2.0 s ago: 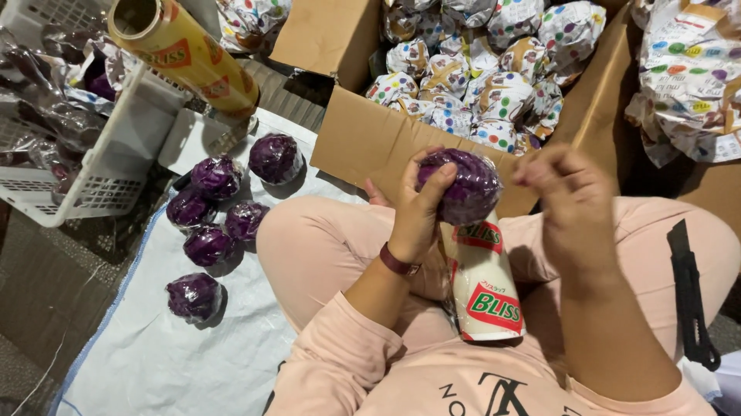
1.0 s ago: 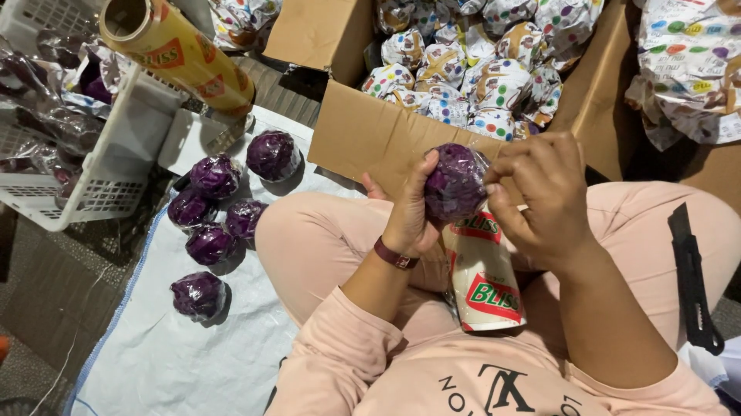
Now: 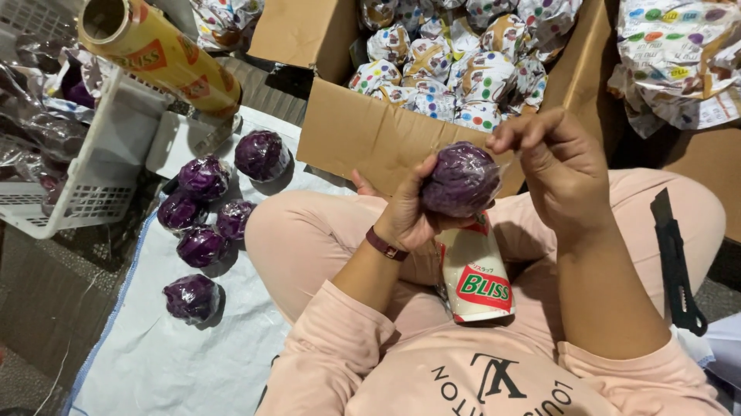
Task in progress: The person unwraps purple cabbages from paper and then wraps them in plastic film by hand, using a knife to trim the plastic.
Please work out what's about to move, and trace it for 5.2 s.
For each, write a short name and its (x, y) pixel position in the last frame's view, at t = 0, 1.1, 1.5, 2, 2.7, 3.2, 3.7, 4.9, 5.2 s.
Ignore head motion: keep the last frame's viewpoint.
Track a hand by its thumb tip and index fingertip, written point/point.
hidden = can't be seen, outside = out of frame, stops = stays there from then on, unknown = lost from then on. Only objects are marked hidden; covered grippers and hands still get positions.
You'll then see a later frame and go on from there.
small film-wrapped purple cabbage: (461, 180) (458, 172) (470, 187) (485, 205) (465, 191) (470, 204) (400, 158) (205, 237) (205, 237)
left hand: (432, 161)/(468, 157) (444, 162)/(438, 139) (467, 199)/(455, 140) (474, 222)/(472, 149) (453, 176)/(467, 150) (457, 190)/(461, 165) (385, 172)/(380, 130) (197, 149)/(168, 141) (447, 106)/(430, 102)
right hand: (527, 142)/(525, 150) (525, 135)/(517, 151) (529, 123)/(524, 137) (488, 152)/(487, 149) (468, 180)/(448, 154) (485, 159)/(464, 154) (479, 153)/(471, 114) (483, 108)/(495, 86) (495, 59)/(507, 29)

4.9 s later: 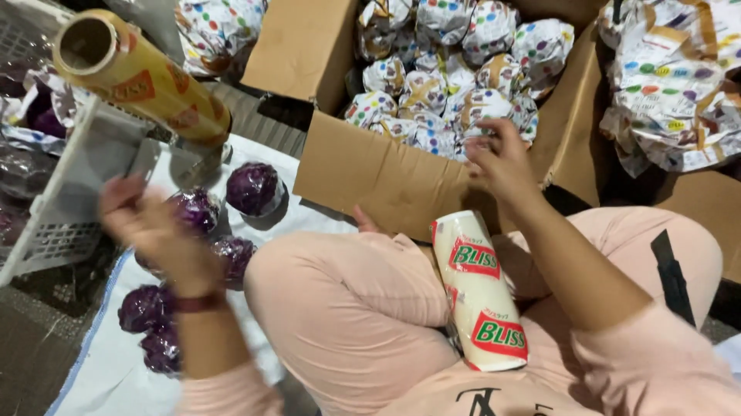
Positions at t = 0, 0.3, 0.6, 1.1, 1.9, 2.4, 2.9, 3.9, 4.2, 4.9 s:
large purple cabbage with white stem: hidden hidden hidden (467, 15) (490, 20) (522, 73) (476, 114) (438, 133) (443, 130) (433, 130)
polka-dot wrapping paper: (445, 20) (445, 20) (445, 20) (466, 17) (481, 15) (489, 44) (455, 73) (488, 102) (453, 97) (445, 83)
left hand: (163, 197)/(129, 190) (437, 151)/(418, 145) (481, 184)/(475, 165) (516, 183)/(510, 173) (485, 147)/(485, 147) (461, 90)/(486, 96) (451, 120)/(465, 120) (390, 126)/(432, 112) (395, 126)/(420, 114) (381, 127)/(410, 114)
right hand: (471, 149)/(481, 127) (478, 97)/(488, 68) (469, 66)/(479, 29) (450, 40)/outside (474, 49)/outside (548, 66)/(536, 46) (511, 118)/(537, 75) (584, 99)/(589, 96) (520, 103)/(525, 82) (425, 231)/(420, 216)

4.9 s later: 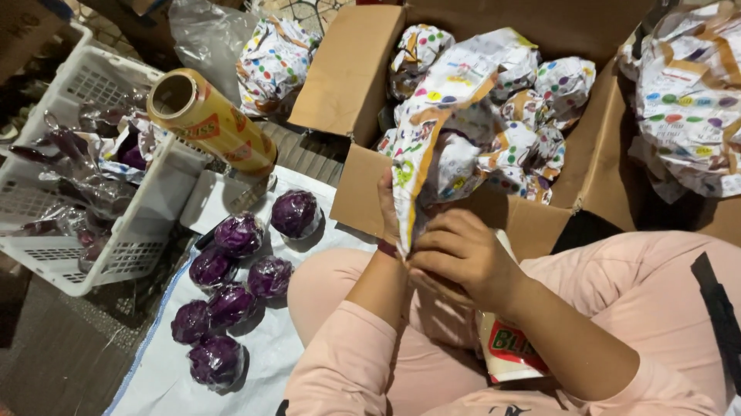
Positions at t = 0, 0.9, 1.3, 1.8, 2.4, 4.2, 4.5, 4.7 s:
large purple cabbage with white stem: (438, 173) (435, 170) (467, 176) (503, 187) (520, 186) (583, 164) (612, 173) (630, 155)
polka-dot wrapping paper: (446, 133) (453, 141) (449, 162) (491, 176) (499, 172) (376, 92) (353, 83) (337, 77)
left hand: (389, 171)/(416, 158) (369, 167)/(415, 145) (406, 165)/(438, 153) (457, 178)/(440, 165) (463, 172)/(458, 168) (330, 65)/(341, 65) unknown
right hand: (421, 272)/(417, 257) (442, 263)/(445, 253) (479, 183)/(483, 153) (495, 194)/(505, 158) (528, 168)/(546, 150) (626, 163)/(592, 134) (659, 175)/(623, 136) (684, 159)/(632, 118)

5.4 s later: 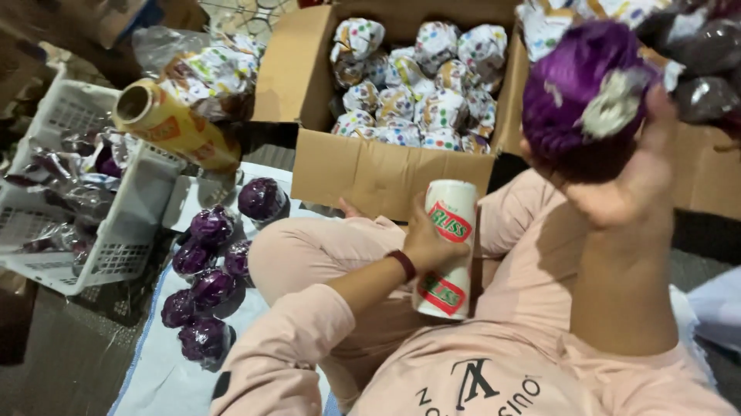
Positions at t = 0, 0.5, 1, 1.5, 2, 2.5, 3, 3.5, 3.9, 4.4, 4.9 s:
large purple cabbage with white stem: (587, 98) (570, 165) (549, 179) (558, 182) (552, 185) (543, 186) (542, 179) (532, 185) (502, 185) (469, 227) (460, 241)
white Bliss plastic film roll: (446, 248) (443, 280) (440, 275) (438, 271) (470, 283) (467, 282) (466, 288) (466, 283) (477, 282) (463, 288) (453, 282)
left hand: (467, 248)/(422, 195) (456, 311)/(469, 245) (446, 246)/(441, 249) (447, 309)/(451, 251) (477, 328)/(487, 260) (514, 285)/(515, 281) (511, 280)/(509, 257) (485, 258)/(481, 252) (475, 275)/(464, 273) (512, 319)/(500, 303) (503, 295)/(513, 301)
right hand: (656, 95)/(587, 64) (620, 160)/(555, 137) (594, 173)/(540, 149) (604, 174)/(553, 147) (601, 170)/(557, 145) (588, 180)/(544, 157) (587, 189)/(528, 159) (574, 201)/(497, 185) (531, 184)/(510, 168) (494, 218)/(473, 204) (486, 238)/(462, 214)

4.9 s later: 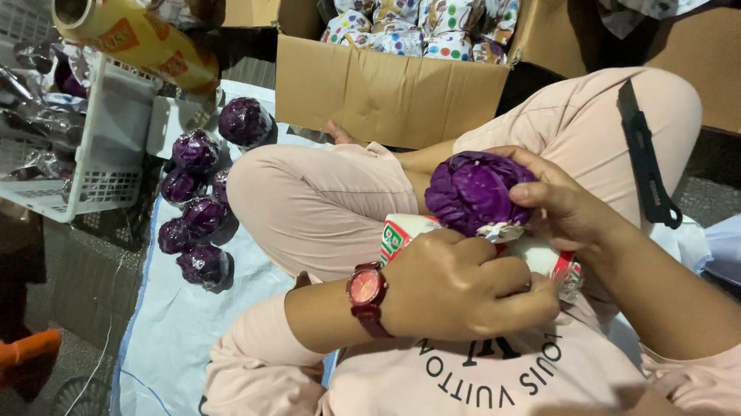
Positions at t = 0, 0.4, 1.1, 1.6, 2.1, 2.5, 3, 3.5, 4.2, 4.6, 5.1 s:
large purple cabbage with white stem: (479, 194) (470, 186) (451, 243) (445, 240) (444, 238) (449, 236) (447, 229) (437, 228) (451, 230) stops
left hand: (530, 276)/(543, 285) (537, 252)/(524, 254) (501, 206)/(496, 198) (473, 171)/(475, 174) (469, 180)/(470, 182) (475, 191)/(469, 181) (451, 176)/(441, 177) (439, 176)/(427, 158) (473, 250)/(488, 231) stops
right hand: (513, 194)/(484, 160) (489, 199)/(468, 155) (481, 216)/(466, 201) (479, 184)/(460, 190) (476, 177)/(469, 183) (480, 153)/(481, 161) (457, 150)/(459, 156) (455, 176)/(456, 180) (505, 154)/(508, 159) (480, 183)/(473, 174) (491, 199)/(481, 175)

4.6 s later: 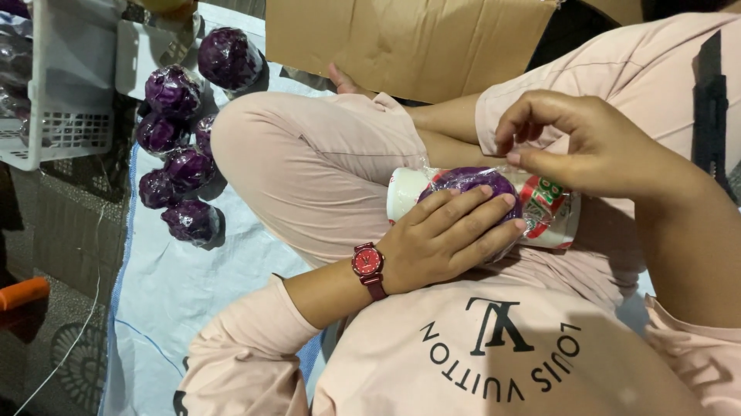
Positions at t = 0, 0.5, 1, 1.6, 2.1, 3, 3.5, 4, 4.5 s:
large purple cabbage with white stem: (472, 213) (473, 211) (474, 212) (473, 212) (473, 216) (476, 221) (471, 231) (463, 229) (462, 229)
left hand: (501, 238)/(520, 222) (498, 236)/(518, 222) (499, 237)/(517, 224) (502, 243)/(518, 226) (500, 255)/(526, 229) (488, 251)/(515, 225) (461, 291)/(481, 208) (451, 276)/(454, 207) (455, 276)/(453, 210)
right hand: (511, 155)/(504, 143) (521, 174)/(513, 145) (544, 118)/(545, 101) (504, 137)/(496, 136) (422, 138)/(429, 152) (399, 145)/(407, 142) (408, 160)/(412, 156) (456, 127)/(453, 142) (458, 169)/(456, 173)

